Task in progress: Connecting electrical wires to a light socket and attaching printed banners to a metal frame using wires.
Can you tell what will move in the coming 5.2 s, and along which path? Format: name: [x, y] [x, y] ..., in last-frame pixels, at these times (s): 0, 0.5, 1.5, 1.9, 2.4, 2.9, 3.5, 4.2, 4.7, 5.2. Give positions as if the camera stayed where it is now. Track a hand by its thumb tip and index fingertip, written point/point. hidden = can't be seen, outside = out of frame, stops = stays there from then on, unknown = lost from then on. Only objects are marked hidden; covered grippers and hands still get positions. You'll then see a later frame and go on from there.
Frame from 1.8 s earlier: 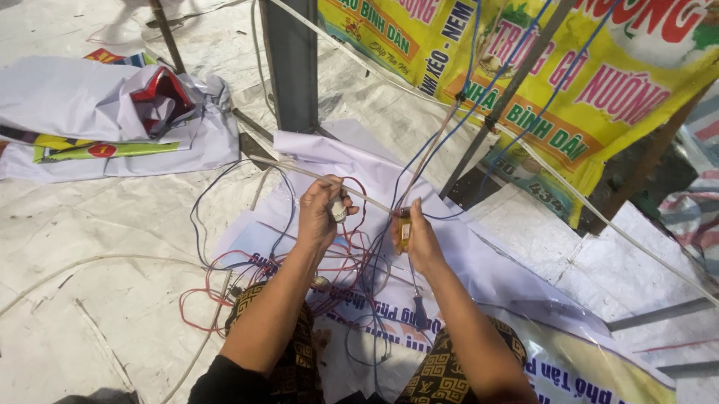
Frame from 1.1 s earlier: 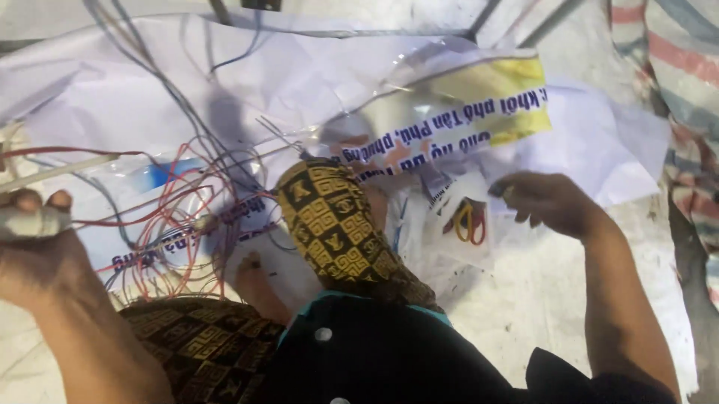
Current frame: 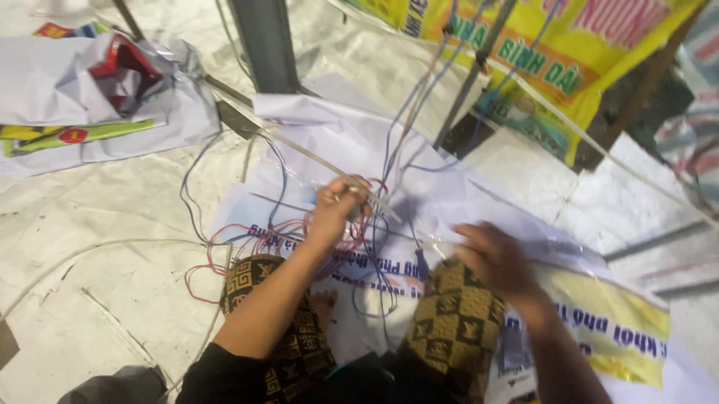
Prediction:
white light bulb socket: [353, 200] [346, 205] [362, 217] [367, 210] [368, 198] [364, 159] [364, 127] [362, 131] [364, 137] [365, 140]
long translucent glue stick: [330, 168] [361, 184] [452, 231] [463, 228] [468, 235] [462, 193] [433, 163] [433, 162] [440, 168] [430, 170]
red electrical wire: [303, 245] [275, 242] [273, 232] [274, 240] [268, 257] [317, 254] [308, 237] [308, 242] [312, 244] [314, 243]
left hand: [363, 193]/[364, 186] [373, 219]/[367, 195] [386, 228]/[370, 182] [394, 226]/[368, 172] [379, 201]/[379, 179] [372, 172]/[371, 146] [379, 142]/[370, 109] [375, 140]/[370, 115] [379, 142]/[372, 125] [372, 153]/[374, 129]
right hand: [461, 257]/[455, 234] [400, 204]/[398, 199] [377, 211]/[375, 214] [384, 203]/[376, 202] [386, 198]/[380, 200] [379, 165]/[378, 160] [369, 129]/[368, 126] [368, 132]/[370, 130] [375, 134]/[376, 130] [373, 138]/[373, 135]

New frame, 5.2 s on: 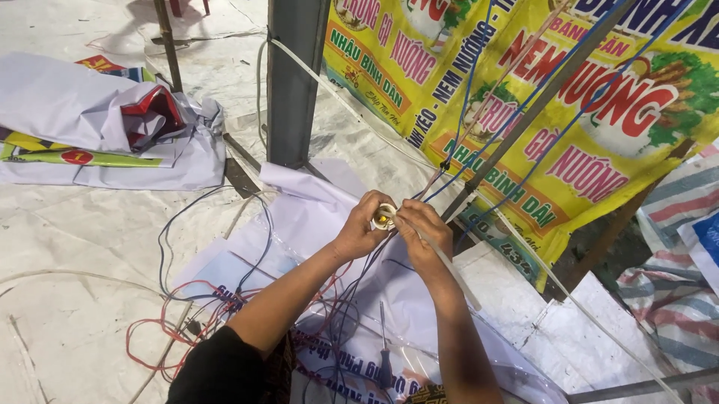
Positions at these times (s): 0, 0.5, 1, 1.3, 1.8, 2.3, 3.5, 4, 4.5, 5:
white light bulb socket: [383, 217] [384, 218] [384, 220] [384, 220] [387, 219] [376, 212] [336, 196] [348, 198] [385, 242] [361, 155]
long translucent glue stick: [443, 258] [440, 254] [419, 269] [440, 246] [447, 241] [500, 224] outside outside hidden hidden
red electrical wire: [315, 305] [317, 302] [318, 304] [319, 305] [319, 305] [327, 284] [338, 293] [352, 289] [360, 285] [351, 226]
left hand: [387, 229]/[394, 209] [387, 229]/[395, 210] [387, 230]/[395, 211] [391, 227]/[395, 211] [395, 226]/[397, 212] [389, 230]/[389, 200] [346, 205]/[346, 196] [359, 209]/[363, 190] [401, 267]/[403, 240] [367, 172]/[379, 144]
right hand: [395, 218]/[395, 215] [395, 217]/[395, 216] [391, 220]/[395, 216] [397, 218]/[398, 218] [397, 216]/[400, 215] [453, 205]/[441, 212] outside outside [454, 300]/[453, 271] [402, 184]/[393, 178]

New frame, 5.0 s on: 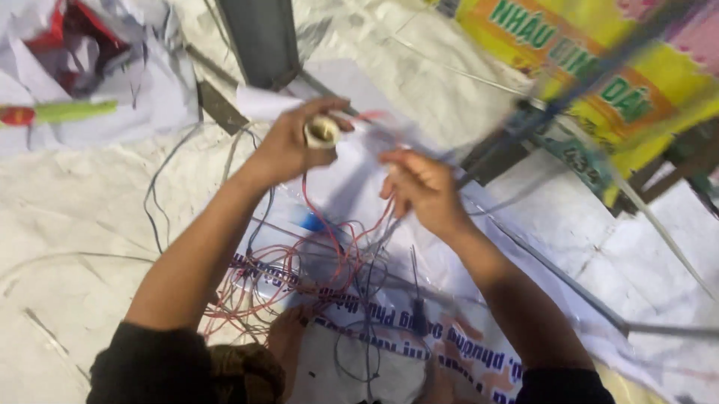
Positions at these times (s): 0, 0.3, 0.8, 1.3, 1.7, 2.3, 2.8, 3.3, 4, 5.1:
white light bulb socket: [321, 131] [318, 71] [327, 58] [236, 76] [216, 74] outside hidden hidden hidden hidden
red electrical wire: [326, 252] [335, 162] [331, 113] [329, 92] outside hidden hidden hidden hidden hidden
left hand: [337, 160]/[348, 104] [337, 88]/[330, 50] [348, 78]/[334, 25] [267, 89]/[257, 54] [287, 123]/[287, 43] [537, 54]/outside unknown
right hand: [395, 168]/[381, 157] [396, 90]/[383, 79] [418, 102]/[398, 93] [468, 77]/[426, 107] unknown

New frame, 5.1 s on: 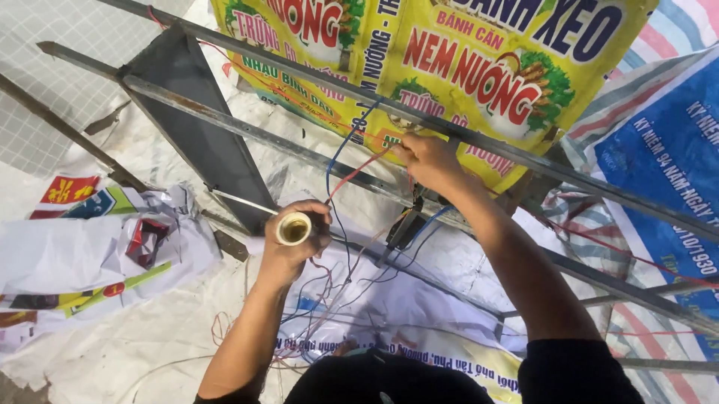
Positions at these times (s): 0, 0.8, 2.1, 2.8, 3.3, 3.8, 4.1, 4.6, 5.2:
white light bulb socket: [293, 229] [322, 231] [345, 237] [347, 234] [349, 225] [320, 221] [263, 253] [195, 358] [229, 366]
red electrical wire: [354, 174] [356, 180] [365, 192] [366, 189] [368, 188] [363, 193] [359, 201] [365, 210] [337, 222]
left hand: [328, 241]/[323, 212] [348, 240]/[341, 223] [364, 251]/[364, 233] [364, 247]/[365, 227] [369, 239]/[363, 222] [338, 227]/[340, 213] [285, 247]/[278, 256] [214, 345]/[201, 350] [233, 357]/[235, 364]
right hand: [399, 148]/[410, 159] [377, 166]/[388, 175] [371, 226]/[370, 222] [371, 219]/[371, 224] [373, 225]/[368, 228] [371, 228]/[368, 224] [377, 229]/[376, 234] [382, 229]/[381, 233] [372, 230]/[372, 236]

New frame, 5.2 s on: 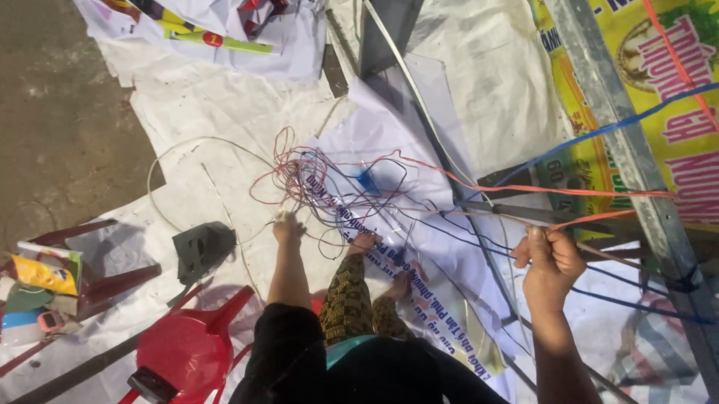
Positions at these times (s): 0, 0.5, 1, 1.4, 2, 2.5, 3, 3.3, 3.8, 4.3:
red electrical wire: [494, 189] [501, 175] [555, 225] [554, 191] [547, 172] [539, 167] [542, 166] [538, 162] [543, 169] [553, 171]
left hand: [290, 211]/[288, 216] [420, 239]/[428, 233] [596, 224]/[587, 197] [580, 220]/[554, 191] [549, 210]/[542, 206] [541, 190]/[535, 186] [539, 194]/[537, 190] [530, 184]/[521, 180] [537, 190]/[532, 189] [556, 198]/[548, 196]
right hand: [532, 229]/[525, 234] [499, 222]/[498, 222] [520, 221]/[513, 218] [545, 194]/[537, 189] [529, 199]/[520, 202] [526, 208]/[521, 203] [532, 205]/[518, 211] [524, 210]/[518, 213] [533, 216]/[523, 214] [621, 248]/[622, 247]

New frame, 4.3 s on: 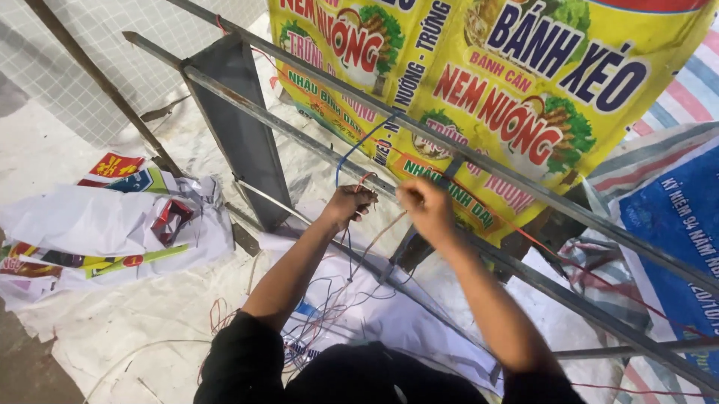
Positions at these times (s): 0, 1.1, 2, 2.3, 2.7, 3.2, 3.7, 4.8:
left hand: [374, 196]/[372, 198] [365, 208]/[372, 209] [374, 213]/[369, 220] [376, 217]/[375, 209] [375, 206]/[375, 210] [371, 213]/[369, 217] [371, 203]/[376, 204] [372, 201]/[368, 206]
right hand: [396, 192]/[398, 192] [376, 201]/[374, 185] [378, 200]/[377, 183] [378, 197]/[377, 183] [378, 198]/[376, 182] [378, 197]/[377, 182] [376, 193]/[376, 177] [378, 188]/[374, 174]

